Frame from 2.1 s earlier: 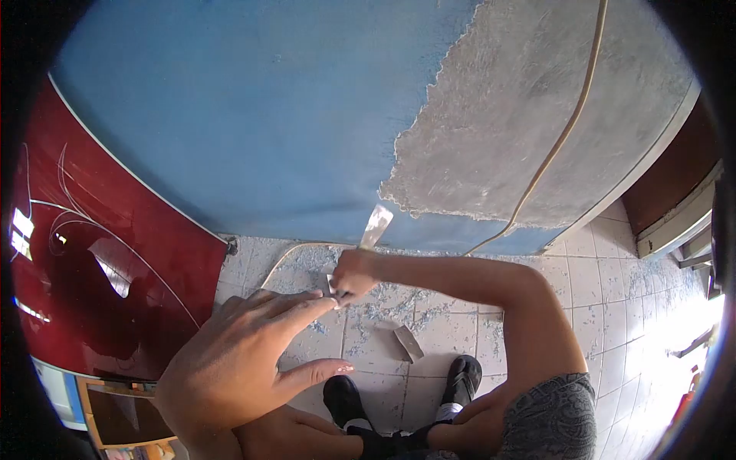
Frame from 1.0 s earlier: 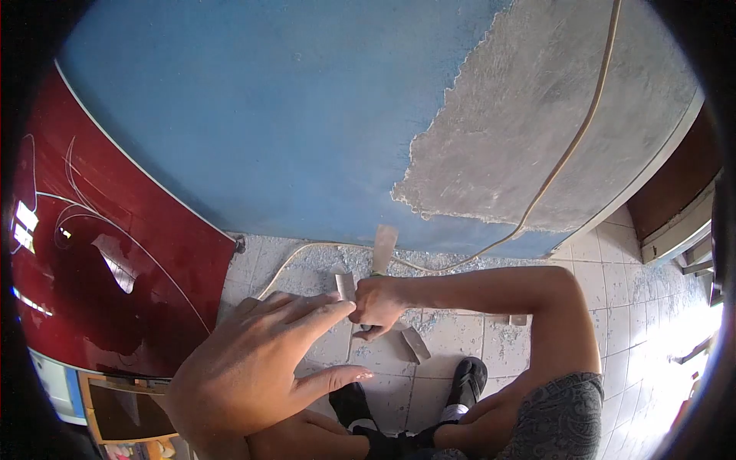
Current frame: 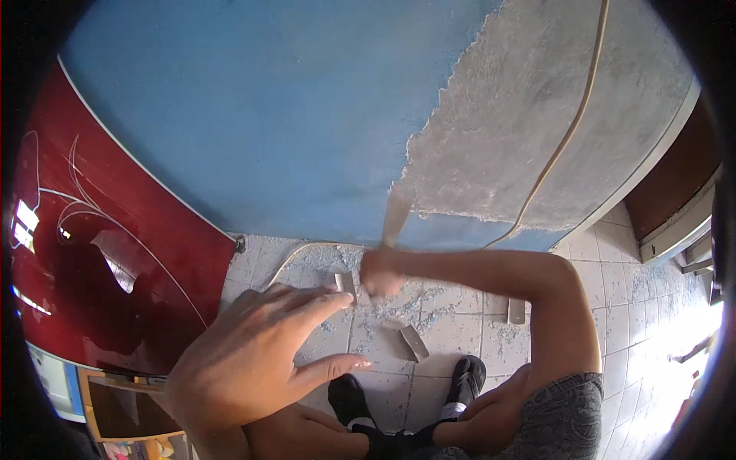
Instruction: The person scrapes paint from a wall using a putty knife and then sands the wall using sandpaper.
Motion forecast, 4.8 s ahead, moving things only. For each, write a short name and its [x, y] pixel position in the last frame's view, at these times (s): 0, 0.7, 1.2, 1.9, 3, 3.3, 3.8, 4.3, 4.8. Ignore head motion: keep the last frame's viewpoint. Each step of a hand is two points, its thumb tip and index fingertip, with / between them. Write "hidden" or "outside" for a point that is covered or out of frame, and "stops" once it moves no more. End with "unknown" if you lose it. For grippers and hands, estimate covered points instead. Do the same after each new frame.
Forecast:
putty knife with green and black handle: [390, 233] [383, 238] [387, 218] [373, 254] [375, 225] [377, 232] [384, 221] [379, 251] [365, 246]
left hand: [361, 364]/[343, 300] [350, 367]/[331, 302] [351, 366]/[331, 299] [349, 374]/[332, 300] [341, 367]/[322, 296] [348, 366]/[326, 302] [337, 371]/[319, 300] [343, 378]/[322, 306] [333, 382]/[311, 308]
right hand: [378, 300]/[385, 291] [370, 301]/[375, 292] [365, 282]/[372, 269] [355, 310]/[355, 301] [345, 289]/[357, 273] [353, 303]/[360, 290] [357, 282]/[366, 271] [349, 302]/[360, 285] [338, 307]/[348, 295]

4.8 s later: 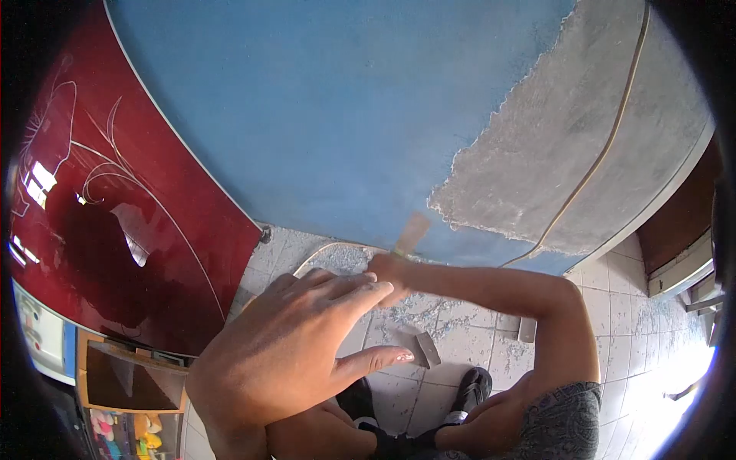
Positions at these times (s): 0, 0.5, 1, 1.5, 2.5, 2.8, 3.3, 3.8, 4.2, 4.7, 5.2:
putty knife with green and black handle: [403, 247] [406, 236] [418, 223] [400, 250] [399, 258] [403, 251] [417, 230] [416, 234] [419, 244] [411, 272] [455, 256]
left hand: [395, 355]/[379, 286] [394, 354]/[373, 285] [395, 352]/[374, 284] [387, 357]/[369, 283] [396, 355]/[377, 284] [392, 355]/[372, 285] [388, 354]/[371, 283] [402, 356]/[380, 287] [399, 357]/[378, 288] [406, 346]/[389, 280] [395, 333]/[374, 283]
right hand: [370, 302]/[380, 291] [371, 289]/[382, 281] [365, 313]/[373, 307] [367, 309]/[369, 298] [375, 305]/[380, 296] [369, 306]/[377, 295] [380, 286]/[393, 276] [380, 298]/[387, 286] [390, 299]/[394, 289] [395, 330]/[397, 315] [419, 293]/[416, 282]

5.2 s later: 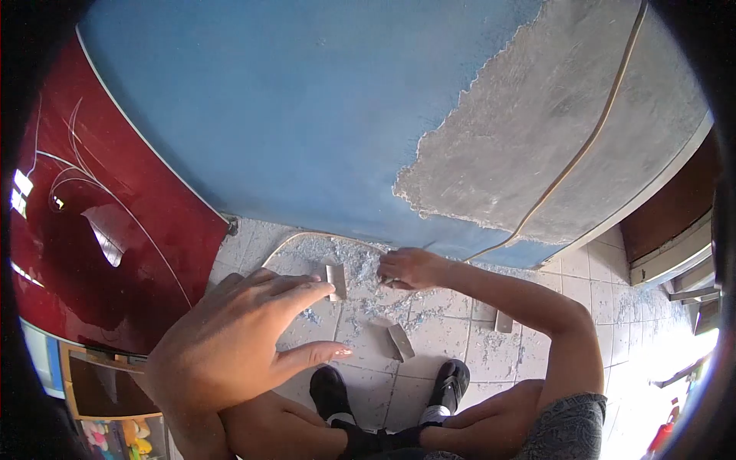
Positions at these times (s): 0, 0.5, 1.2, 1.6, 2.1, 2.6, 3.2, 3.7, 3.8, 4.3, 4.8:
putty knife with green and black handle: [424, 247] [402, 256] [435, 242] [441, 237] [445, 227] [438, 219] [429, 223] [401, 298] stops
curled sheet of sandpaper: [400, 342] [400, 342] [400, 342] [400, 342] [400, 342] [400, 342] [400, 342] [400, 342] [400, 342] [403, 344] [390, 309]
left hand: [341, 350]/[321, 289] [376, 331]/[355, 295] [368, 320]/[347, 292] [376, 321]/[352, 294] [373, 320]/[349, 293] [370, 321]/[345, 295] [362, 323]/[341, 294] [345, 326]/[324, 298] [346, 327]/[326, 299] [391, 345]/[392, 338] [391, 302]/[387, 297]
right hand: [386, 287]/[382, 276] [394, 264]/[401, 250] [413, 290]/[413, 277] [440, 245]/[445, 235] [442, 239]/[448, 223] [443, 236]/[450, 223] [430, 239]/[440, 230] [409, 308]/[413, 296] [410, 313]/[412, 301] [418, 295]/[411, 284] [413, 291]/[411, 285]

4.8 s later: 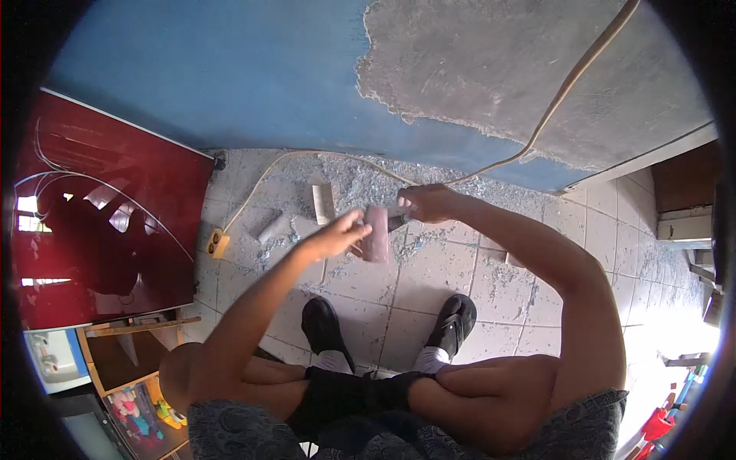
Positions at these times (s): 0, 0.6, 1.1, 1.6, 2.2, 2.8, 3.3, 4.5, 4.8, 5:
curled sheet of sandpaper: [375, 235] [338, 180] outside outside [349, 47] [377, 115] [380, 120] outside [357, 113] [315, 2]
left hand: [372, 227]/[371, 220] [325, 172]/[318, 166] outside/[158, 23] [124, 114]/[155, 107] [224, 111]/[231, 132] [238, 110]/[239, 132] [232, 114]/[231, 135] [246, 111]/[246, 132] [257, 109]/[256, 130] [271, 106]/[264, 131]
right hand: [403, 213]/[403, 205] [343, 154]/[342, 160] outside outside [392, 50]/[344, 38] [390, 112]/[360, 97] [385, 134]/[364, 118] [353, 15]/[317, 16] [371, 128]/[344, 117] [347, 40]/[302, 33]

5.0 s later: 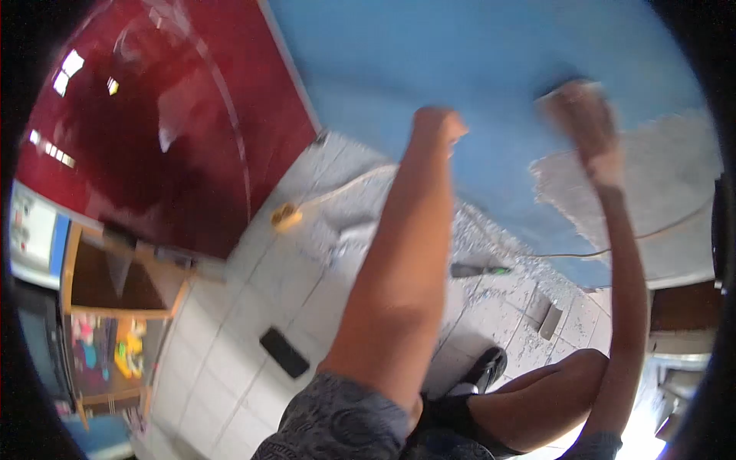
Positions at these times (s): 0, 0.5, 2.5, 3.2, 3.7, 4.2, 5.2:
curled sheet of sandpaper: [569, 103] [565, 126] [549, 164] [591, 100] [610, 97] [645, 76] [592, 97]
left hand: [467, 134]/[446, 148] [479, 129]/[463, 132] [461, 133]/[443, 146] stops
right hand: [566, 139]/[550, 114] [487, 144]/[465, 132] [562, 179]/[547, 152] [590, 136]/[585, 107] [598, 133]/[597, 100] [637, 106]/[641, 70] [605, 139]/[584, 107]

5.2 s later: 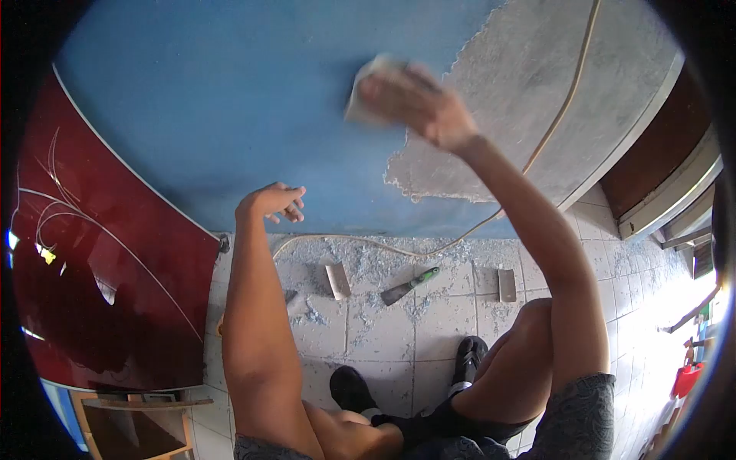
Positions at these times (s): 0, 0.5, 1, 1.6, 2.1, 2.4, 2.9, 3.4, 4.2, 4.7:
curled sheet of sandpaper: [377, 91] [385, 78] [391, 60] [413, 51] [373, 106] [367, 94] [365, 91] [366, 87] [371, 84] [397, 85]
left hand: [303, 191]/[298, 209] [300, 192]/[296, 209] [303, 190]/[299, 208] [322, 173]/[314, 192] [436, 134]/[444, 93] [421, 121]/[418, 73] [419, 114]/[422, 72] [413, 106]/[407, 65] [404, 105]/[395, 58] [417, 109]/[438, 74]
right hand: [411, 118]/[377, 105] [412, 136]/[377, 117] [407, 108]/[385, 73] [422, 97]/[393, 66] [394, 159]/[385, 126] [419, 220]/[394, 196] [416, 279]/[395, 264] [424, 318]/[417, 312] [428, 309]/[426, 302] [413, 310]/[412, 303]

